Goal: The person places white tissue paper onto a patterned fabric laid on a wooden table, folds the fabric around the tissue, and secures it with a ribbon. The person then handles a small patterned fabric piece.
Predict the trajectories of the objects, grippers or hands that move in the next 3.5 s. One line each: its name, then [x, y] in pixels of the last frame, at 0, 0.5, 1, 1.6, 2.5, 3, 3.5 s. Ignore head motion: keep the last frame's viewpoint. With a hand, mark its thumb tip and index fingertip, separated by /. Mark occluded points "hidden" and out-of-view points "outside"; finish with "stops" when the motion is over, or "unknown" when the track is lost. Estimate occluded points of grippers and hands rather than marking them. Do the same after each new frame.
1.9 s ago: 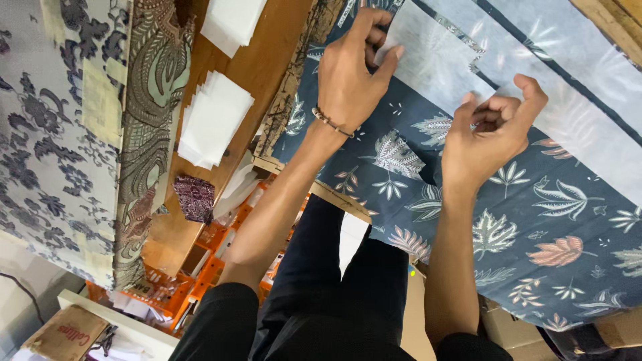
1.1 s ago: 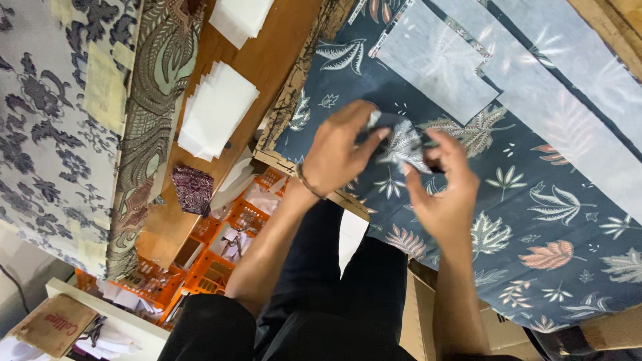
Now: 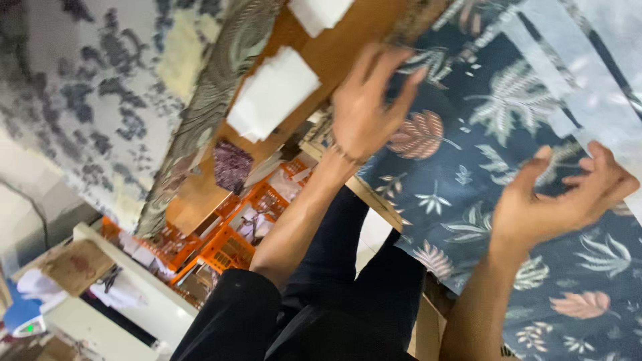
white tissue sheet: hidden hidden [277, 85] [272, 94] [265, 96] [332, 143] [509, 103]
left hand: [410, 77]/[397, 57] [266, 103]/[262, 96] [255, 105]/[253, 102] [251, 108]/[247, 103] [240, 118]/[234, 114] [305, 129]/[290, 100] [496, 85]/[489, 58]
right hand: [544, 156]/[577, 144] [487, 153]/[505, 136] [477, 146]/[496, 134] [308, 108]/[306, 75] [288, 56]/[283, 32] [342, 146]/[345, 136] [536, 133]/[555, 141]

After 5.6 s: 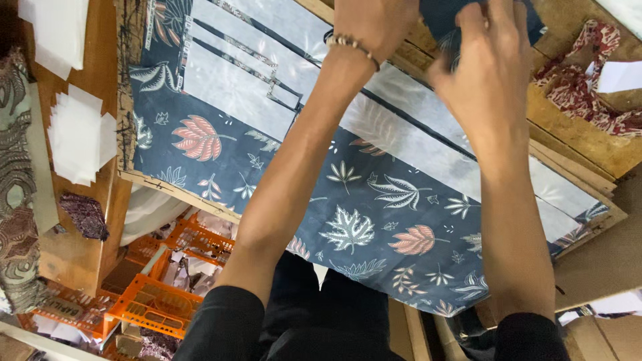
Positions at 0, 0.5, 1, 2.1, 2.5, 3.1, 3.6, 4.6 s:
blue leaf-print fabric piece: [471, 22] [475, 17] [510, 37] [230, 145] [250, 114] [246, 104] [243, 96] [243, 96]
white tissue sheet: hidden hidden hidden hidden hidden hidden [37, 62] [214, 132]
right hand: [455, 58]/[463, 26] [491, 38]/[483, 27] [540, 55]/[535, 47] [225, 164]/[233, 153] [255, 128]/[259, 113] [102, 118]/[89, 106] [91, 124]/[86, 115] [228, 148]/[244, 127]

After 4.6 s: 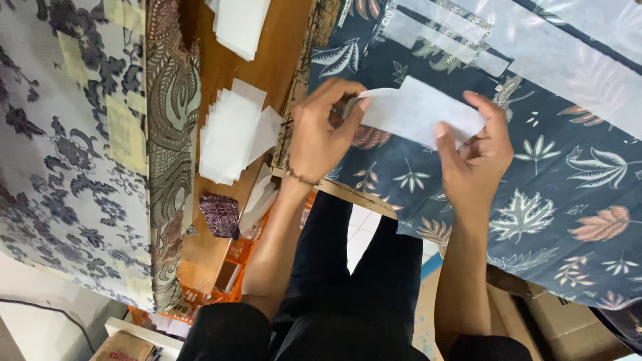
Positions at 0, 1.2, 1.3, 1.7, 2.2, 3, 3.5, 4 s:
white tissue sheet: [421, 112] [382, 127] [337, 131] [196, 149] [159, 160] [194, 133] [184, 134] [184, 134]
left hand: [363, 103]/[361, 95] [323, 127]/[321, 111] [292, 142]/[290, 129] [228, 178]/[223, 178] [211, 183]/[197, 183] [210, 145]/[192, 150] [248, 147]/[211, 135] [238, 127]/[210, 119]
right hand: [436, 129]/[463, 103] [418, 145]/[445, 118] [384, 141]/[402, 110] [250, 124]/[234, 98] [216, 142]/[194, 124] [243, 61]/[229, 48] unknown

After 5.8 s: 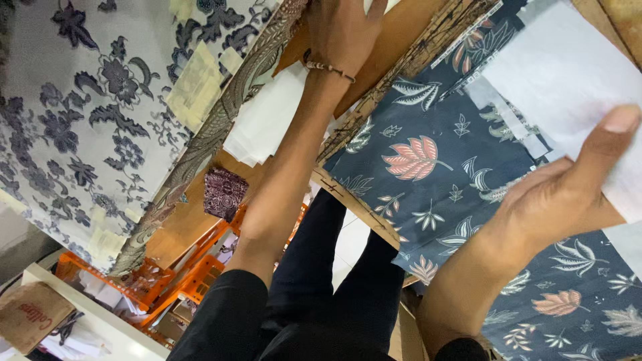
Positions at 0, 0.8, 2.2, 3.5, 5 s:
white tissue sheet: [572, 95] [581, 128] [458, 148] [356, 170] [276, 121]
white tissue bundle: hidden outside [249, 139] [404, 188] hidden
right hand: [606, 122]/[637, 108] [617, 139]/outside [469, 151]/[511, 146] [363, 175]/[403, 148] [332, 83]/[331, 60]

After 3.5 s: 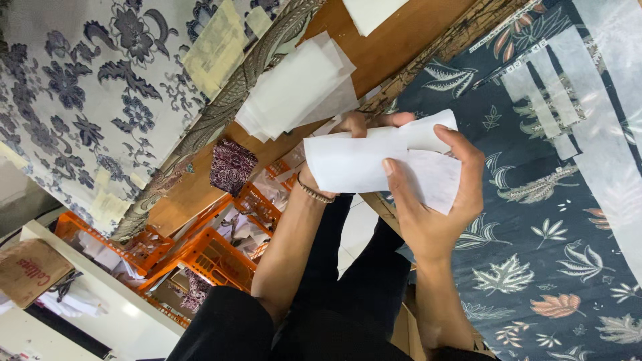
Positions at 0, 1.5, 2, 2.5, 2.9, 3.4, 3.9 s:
white tissue sheet: [379, 155] [294, 95] stops
white tissue sheet: hidden hidden hidden hidden outside [613, 1] [572, 149]
white tissue sheet: hidden hidden hidden hidden hidden outside [357, 10]
left hand: [343, 146]/[354, 149] [274, 120]/[246, 101] [277, 124]/[246, 115] [382, 65]/[344, 24] [407, 8]/outside [355, 8]/[366, 2] [402, 115]/[370, 72]
right hand: [388, 161]/[438, 136] [364, 58]/[368, 32] unknown

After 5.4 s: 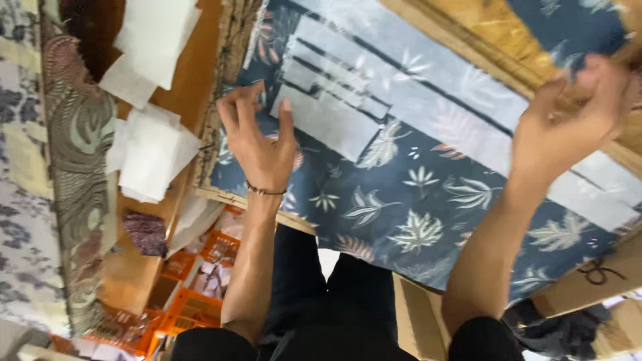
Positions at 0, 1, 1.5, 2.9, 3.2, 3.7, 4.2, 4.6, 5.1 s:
blue leaf-print fabric piece: [572, 30] [383, 179] [323, 146] [312, 114] [312, 114] [312, 114] [312, 114] [312, 114] hidden
white tissue sheet: [130, 78] hidden hidden [143, 65] [136, 86] [257, 147] [314, 154] [316, 136] [322, 142]
left hand: [288, 104]/[264, 83] [349, 157]/[349, 104] [288, 147]/[266, 107] [127, 95]/[117, 90] [135, 130]/[125, 128] [201, 173]/[206, 172] [283, 134]/[262, 97] [282, 119]/[266, 89] [277, 117]/[252, 101]
right hand: [546, 90]/[562, 73] [407, 174]/[422, 171] [354, 175]/[366, 160] [277, 141]/[281, 131] [206, 116]/[213, 94] [262, 143]/[284, 104] [336, 169]/[386, 145] [347, 154]/[384, 130] [362, 169]/[388, 147]

